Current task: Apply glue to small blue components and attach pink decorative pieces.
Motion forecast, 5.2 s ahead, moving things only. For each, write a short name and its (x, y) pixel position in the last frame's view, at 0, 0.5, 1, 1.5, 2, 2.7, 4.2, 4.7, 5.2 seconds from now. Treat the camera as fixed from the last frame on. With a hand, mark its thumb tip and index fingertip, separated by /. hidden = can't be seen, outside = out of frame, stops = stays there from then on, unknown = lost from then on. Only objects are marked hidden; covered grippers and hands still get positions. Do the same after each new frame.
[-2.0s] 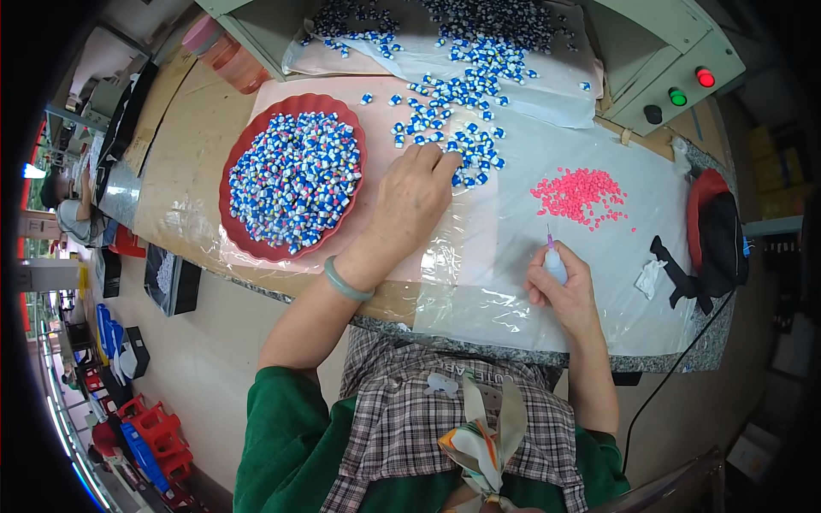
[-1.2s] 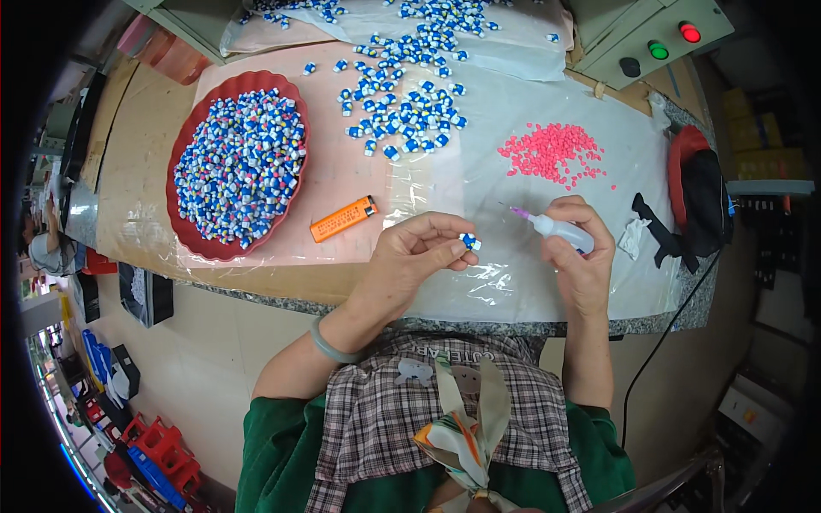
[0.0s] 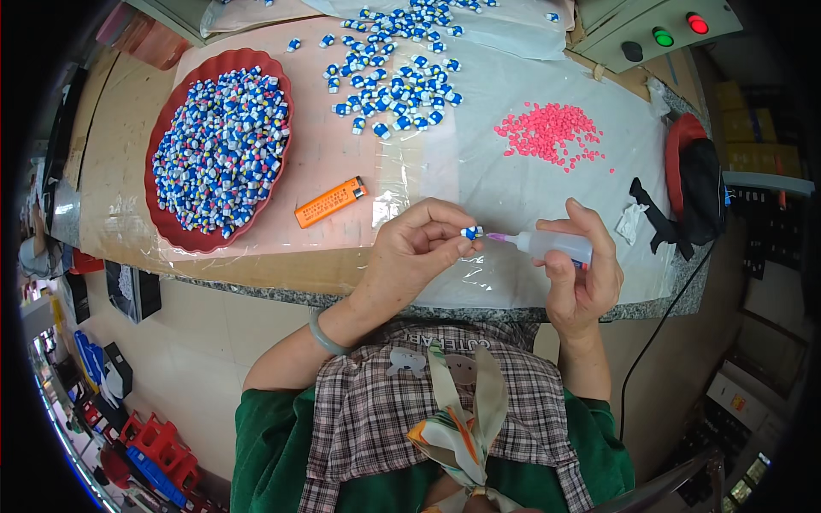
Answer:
small glue bottle with purple nozzle: (554, 246) (552, 246) (562, 194) (524, 163) (529, 165) (530, 228) (532, 167) (532, 179) (510, 174)
small blue and white component: (472, 232) (472, 231) (470, 234) (472, 234) (473, 234) (475, 237) (425, 220) (395, 211) (375, 215)
tiny pink decorative piece: hidden hidden hidden hidden hidden hidden (430, 223) (399, 214) (376, 218)
left hand: (466, 246)/(471, 224) (466, 244)/(471, 223) (463, 246)/(469, 226) (465, 246)/(471, 226) (467, 247)/(473, 228) (469, 247)/(474, 229) (417, 224)/(430, 204) (386, 216)/(401, 195) (364, 219)/(377, 200)
right hand: (553, 251)/(575, 199) (535, 253)/(568, 206) (548, 202)/(556, 174) (519, 167)/(518, 146) (519, 169)/(525, 149) (498, 240)/(506, 227) (524, 164)/(523, 145) (517, 175)/(512, 160) (495, 166)/(485, 133)

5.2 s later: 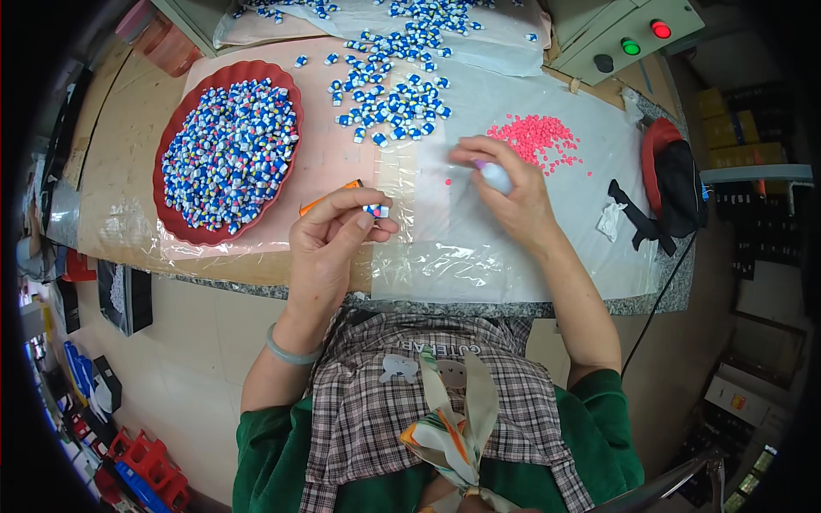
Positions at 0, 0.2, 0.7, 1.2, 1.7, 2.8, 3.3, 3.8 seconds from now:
small glue bottle with purple nozzle: (495, 177) (491, 198) (490, 244) (424, 204) (538, 241) (471, 180) (507, 180) (501, 190)
small blue and white component: (376, 210) (372, 214) (352, 216) (268, 229) (239, 229) (334, 241) (391, 238) (423, 232)
tiny pink decorative piece: (377, 213) (374, 217) (353, 219) (268, 233) (239, 233) (335, 244) (392, 241) (424, 233)
left hand: (367, 214)/(378, 197) (365, 217)/(375, 200) (342, 221)/(355, 200) (255, 237)/(263, 206) (227, 239)/(234, 208) (320, 245)/(335, 222) (380, 243)/(393, 219) (413, 234)/(428, 215)
right hand: (482, 171)/(472, 141) (490, 196)/(471, 161) (488, 234)/(481, 200) (427, 206)/(415, 168) (520, 235)/(520, 207) (477, 182)/(465, 162) (497, 187)/(491, 173) (501, 197)/(492, 181)

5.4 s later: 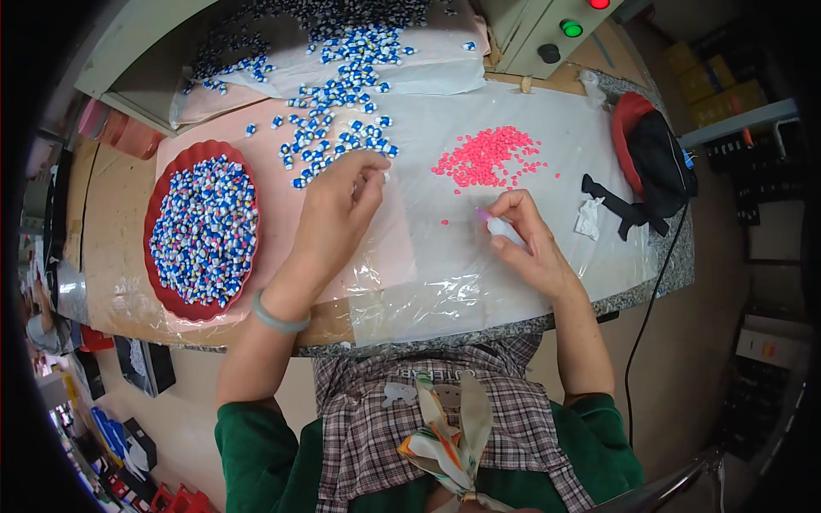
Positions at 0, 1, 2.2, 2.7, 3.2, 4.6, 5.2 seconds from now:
small glue bottle with purple nozzle: (504, 231) (504, 259) (521, 256) (487, 221) (462, 219) (466, 259) (474, 248)
small blue and white component: (384, 176) (427, 262) (427, 265) (418, 272) (419, 271) (425, 275) (389, 249)
left hand: (381, 177)/(382, 168) (421, 270)/(429, 252) (421, 273)/(429, 253) (414, 279)/(421, 262) (413, 280)/(421, 260) (420, 283)/(426, 264) (383, 250)/(397, 240)
right hand: (495, 239)/(495, 212) (500, 263)/(511, 214) (513, 261)/(523, 222) (471, 222)/(474, 201) (458, 223)/(452, 208) (435, 276)/(442, 261) (440, 258)/(446, 243)

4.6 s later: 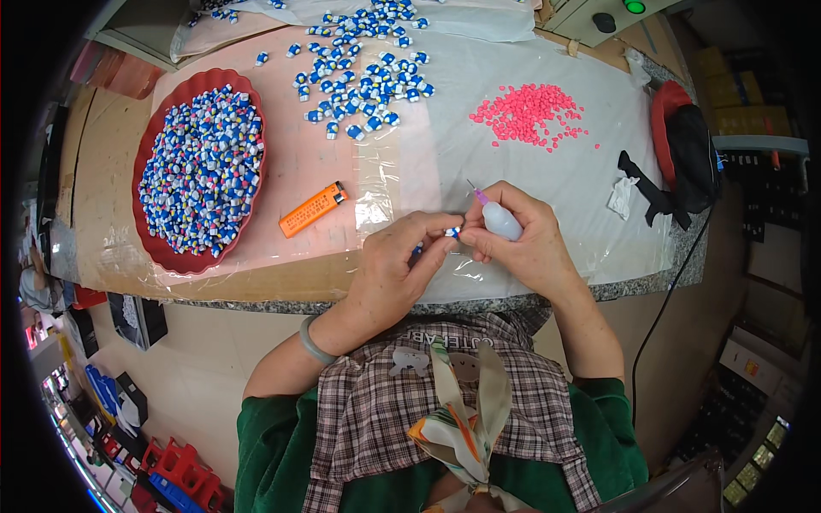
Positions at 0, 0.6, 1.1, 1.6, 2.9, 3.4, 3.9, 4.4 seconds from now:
small glue bottle with purple nozzle: (502, 221) (512, 210) (521, 215) (543, 203) (558, 231) (551, 235) (564, 227) (542, 174)
small blue and white component: (453, 232) (419, 200) hidden hidden hidden hidden hidden hidden
small blue and white component: hidden hidden hidden (446, 199) (466, 222) (467, 223) (466, 224) (457, 229)
left hand: (446, 241)/(455, 220) (412, 200)/(429, 190) (394, 124)/(396, 111) (437, 193)/(457, 182) (462, 230)/(468, 210) (461, 232)/(467, 211) (460, 233)/(467, 212) (450, 235)/(459, 217)
right hand: (464, 234)/(474, 219) (473, 215)/(482, 199) (487, 217)/(495, 211) (537, 203)/(533, 183) (549, 236)/(571, 192) (532, 246)/(564, 196) (556, 233)/(575, 192) (521, 175)/(533, 148)

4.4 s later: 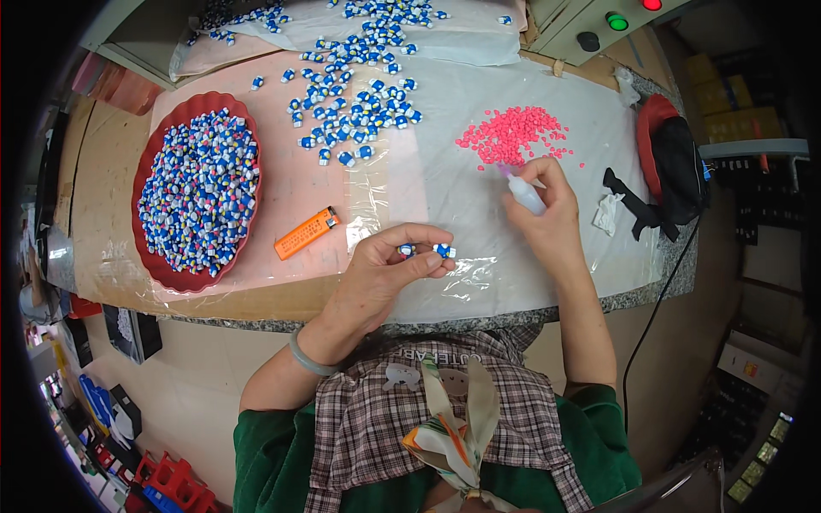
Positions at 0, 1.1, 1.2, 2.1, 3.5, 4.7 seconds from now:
small glue bottle with purple nozzle: (526, 195) (498, 183) (507, 185) (493, 239) (515, 223) (546, 229)
bunch of blue and white components: hidden hidden hidden hidden (334, 193) (406, 247)
left hand: (437, 256)/(446, 238) (435, 253)/(446, 239) (437, 253)/(447, 238) (444, 261)/(449, 241) (369, 185)/(377, 185) (445, 247)/(451, 230)
right hand: (506, 196)/(517, 170) (491, 186)/(493, 168) (492, 190)/(495, 176) (459, 254)/(468, 239) (485, 229)/(487, 220) (550, 225)/(554, 185)

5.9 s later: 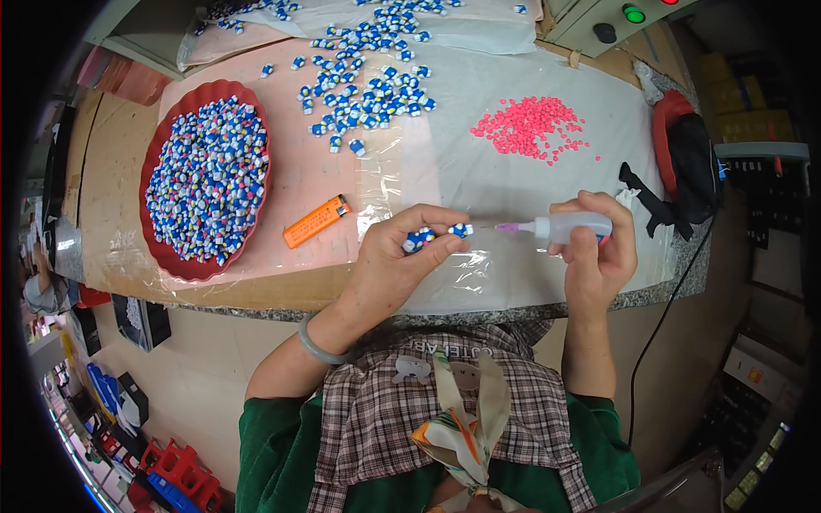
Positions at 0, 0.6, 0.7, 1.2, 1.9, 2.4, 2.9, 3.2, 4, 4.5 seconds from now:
small glue bottle with purple nozzle: (572, 228) (570, 172) (563, 169) (567, 184) (517, 234) (514, 235) (533, 215) (551, 210) (549, 226) (566, 234)
small blue and white component: (460, 230) (460, 240) (460, 240) (459, 239) (466, 241) (465, 242) (424, 216) hidden hidden hidden
small blue and white component: hidden hidden hidden hidden hidden hidden hidden hidden (395, 176) (466, 240)
bunch of blue and white components: (418, 239) (419, 247) (420, 247) (419, 247) (434, 253) (408, 241) (379, 228) hidden hidden hidden
left hand: (456, 243)/(462, 223) (456, 251)/(461, 235) (457, 251)/(462, 235) (455, 251)/(461, 233) (462, 253)/(469, 230) (463, 252)/(471, 231) (418, 218)/(431, 205) (222, 164)/(222, 144) (396, 181)/(398, 175) (462, 252)/(466, 221)
right hand: (566, 229)/(582, 189) (559, 168)/(564, 161) (554, 167)/(559, 157) (544, 187)/(546, 185) (478, 246)/(491, 232) (475, 241)/(488, 223) (499, 214)/(508, 205) (520, 209)/(525, 207) (544, 227)/(548, 211) (565, 232)/(570, 200)

